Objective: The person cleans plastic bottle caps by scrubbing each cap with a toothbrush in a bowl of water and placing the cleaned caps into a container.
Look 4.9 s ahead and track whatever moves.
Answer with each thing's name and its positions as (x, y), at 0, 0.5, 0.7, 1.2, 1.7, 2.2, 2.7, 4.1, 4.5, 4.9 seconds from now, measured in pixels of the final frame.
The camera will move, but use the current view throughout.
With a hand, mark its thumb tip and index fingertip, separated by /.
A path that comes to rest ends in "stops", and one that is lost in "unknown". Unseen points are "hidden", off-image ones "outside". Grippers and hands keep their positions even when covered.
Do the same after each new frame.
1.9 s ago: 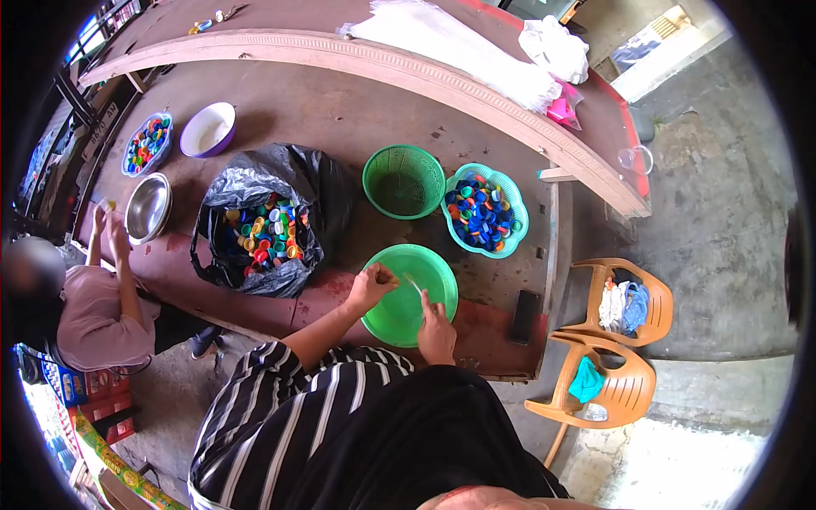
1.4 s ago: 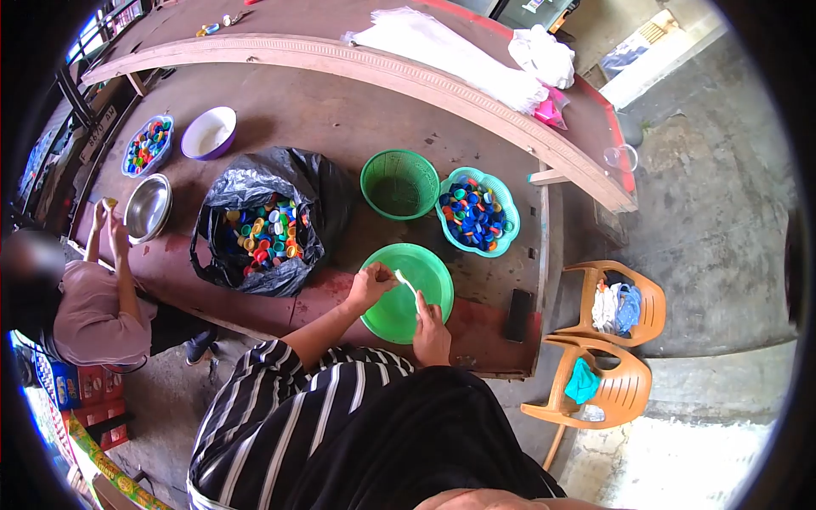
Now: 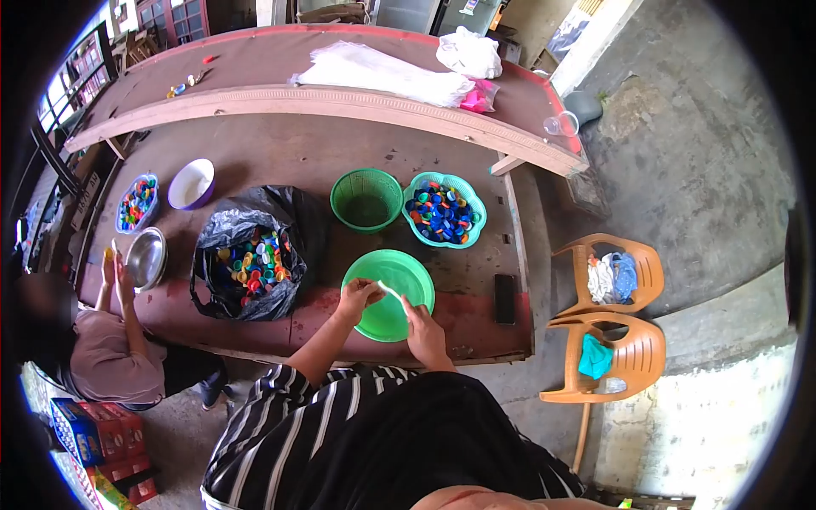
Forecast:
white toothbrush: (394, 295) (419, 302) (425, 300) (423, 301) (384, 291) (395, 291) (390, 285) (386, 286) (393, 285) (388, 291)
dark bottle cap: (374, 291) (392, 270) hidden hidden hidden hidden hidden hidden hidden hidden
left hand: (375, 283)/(373, 283) (399, 262)/(396, 259) (435, 209)/(427, 195) (375, 267)/(373, 262) (265, 263)/(260, 256) (267, 257)/(263, 250) (358, 276)/(361, 275) (365, 275)/(373, 279) stops
right hand: (413, 322)/(408, 296) (433, 324)/(429, 304) (439, 323)/(435, 304) (438, 323)/(434, 304) (403, 312)/(398, 293) (405, 315)/(401, 297) (403, 311)/(400, 292) (402, 315)/(400, 292) (406, 307)/(400, 287) (401, 313)/(395, 294)

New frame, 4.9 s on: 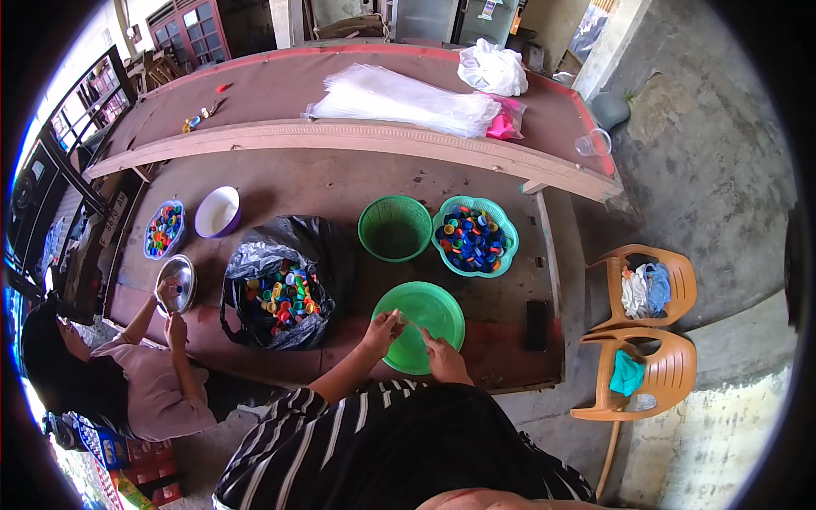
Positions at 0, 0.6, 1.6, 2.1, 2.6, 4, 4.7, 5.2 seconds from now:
white toothbrush: (417, 328) (420, 320) (423, 323) (415, 325) (429, 327) (426, 317) (440, 330) (453, 329)
beige bottle cap: (398, 317) (400, 319) (400, 323) (398, 320) (402, 320) (401, 315) (407, 321) (467, 235)
left hand: (395, 312)/(398, 315) (396, 310)/(401, 314) (405, 321)/(402, 315) (403, 321)/(402, 314) (405, 323)/(402, 315) (395, 310)/(402, 311) (411, 318)/(405, 315) (473, 249)/(468, 237)
right hand: (430, 349)/(424, 330) (432, 347)/(430, 325) (438, 349)/(432, 329) (435, 348)/(429, 328) (441, 342)/(435, 324) (438, 343)/(436, 322) (456, 350)/(450, 331) (471, 349)/(465, 332)

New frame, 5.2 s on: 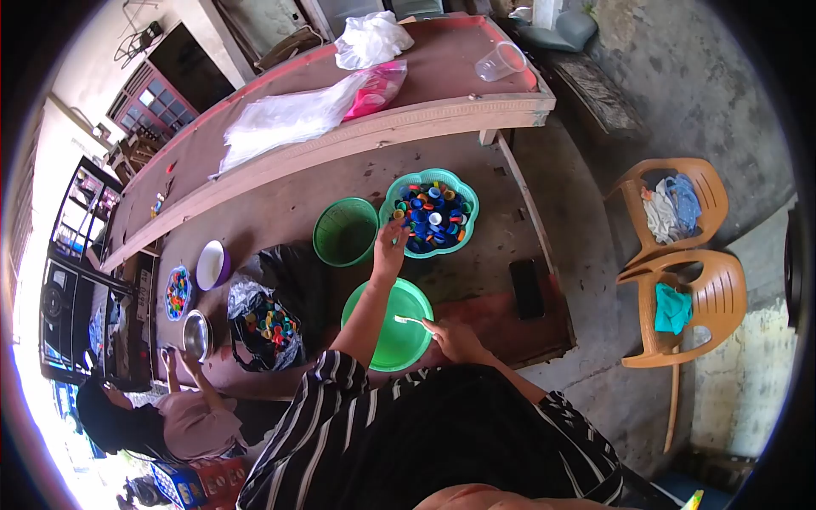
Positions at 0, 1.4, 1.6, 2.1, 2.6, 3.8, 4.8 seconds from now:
white toothbrush: (412, 320) (364, 350) (369, 352) (365, 333) (360, 324) (388, 326) (378, 331)
white bottle cap: hidden hidden hidden (266, 313) (328, 330) (360, 329) (360, 330)
left hand: (408, 231)/(402, 220) (284, 309)/(282, 305) (281, 308)/(277, 301) (269, 313)/(265, 305) (327, 333)/(328, 322) (363, 333)/(363, 324) (363, 336)/(360, 325)
right hand: (437, 337)/(427, 320) (382, 371)/(380, 355) (386, 372)/(383, 357) (384, 351)/(379, 335) (378, 347)/(372, 328) (404, 347)/(400, 330) (394, 354)/(387, 334)

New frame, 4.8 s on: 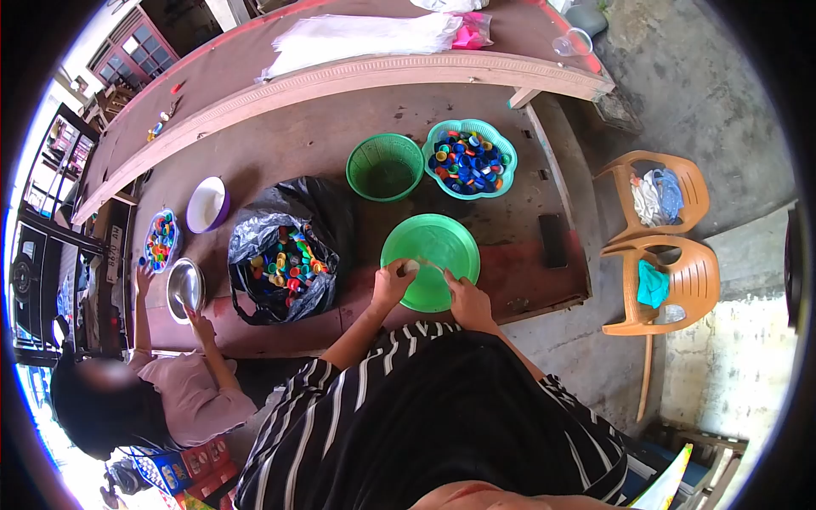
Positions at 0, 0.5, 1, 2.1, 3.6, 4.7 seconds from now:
left hand: (415, 273)/(409, 262) (413, 276)/(405, 268) (412, 274)/(406, 258) (402, 258)/(410, 258) stops

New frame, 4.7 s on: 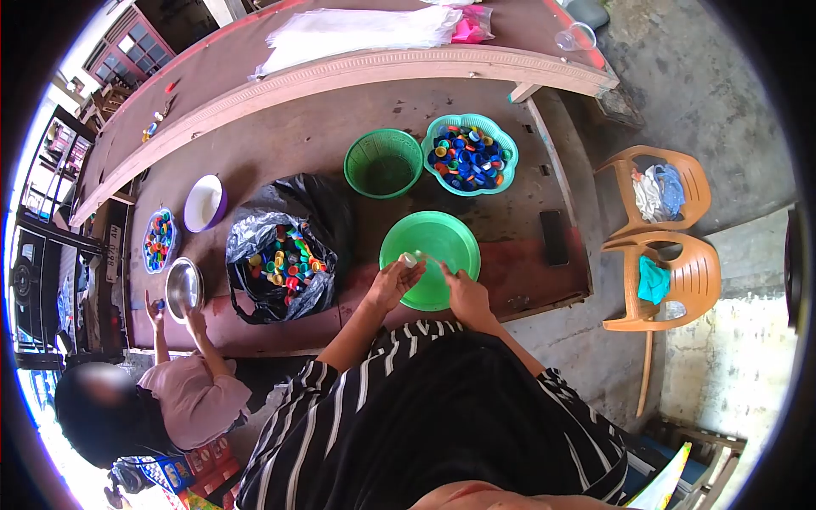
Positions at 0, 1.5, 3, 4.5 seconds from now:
left hand: (401, 257)/(414, 257) (418, 264)/(412, 255) (410, 255)/(418, 257) (408, 246)/(410, 250)

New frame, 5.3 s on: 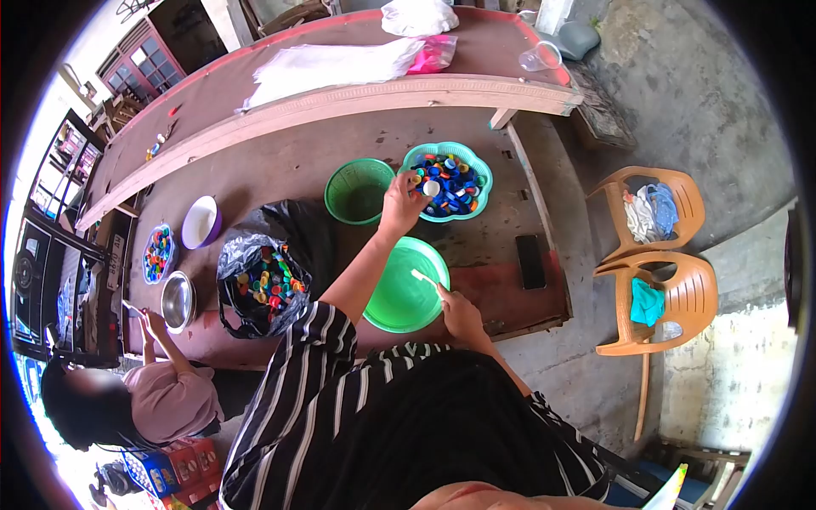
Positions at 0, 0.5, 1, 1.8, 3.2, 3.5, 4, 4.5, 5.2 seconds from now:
white toothbrush: (428, 280) (424, 281) (402, 288) (403, 282) (396, 279) (413, 276) (404, 277) (400, 275) (393, 284)
dark green bottle cap: hidden hidden hidden (298, 263) (379, 281) (379, 282) (382, 284) (382, 285) (375, 289)
left hand: (428, 198)/(415, 175) (367, 253)/(361, 242) (272, 272)/(269, 267) (300, 265)/(292, 257) (389, 288)/(382, 274) (387, 288)/(384, 276) (386, 291)/(381, 275) (385, 289)/(377, 275) (386, 293)/(382, 284)
right hand: (445, 303)/(440, 286) (444, 301)/(439, 285) (422, 307)/(417, 291) (420, 294)/(415, 282) (419, 303)/(409, 280) (429, 295)/(418, 277) (419, 296)/(411, 280) (416, 291)/(408, 277) (416, 295)/(407, 284)

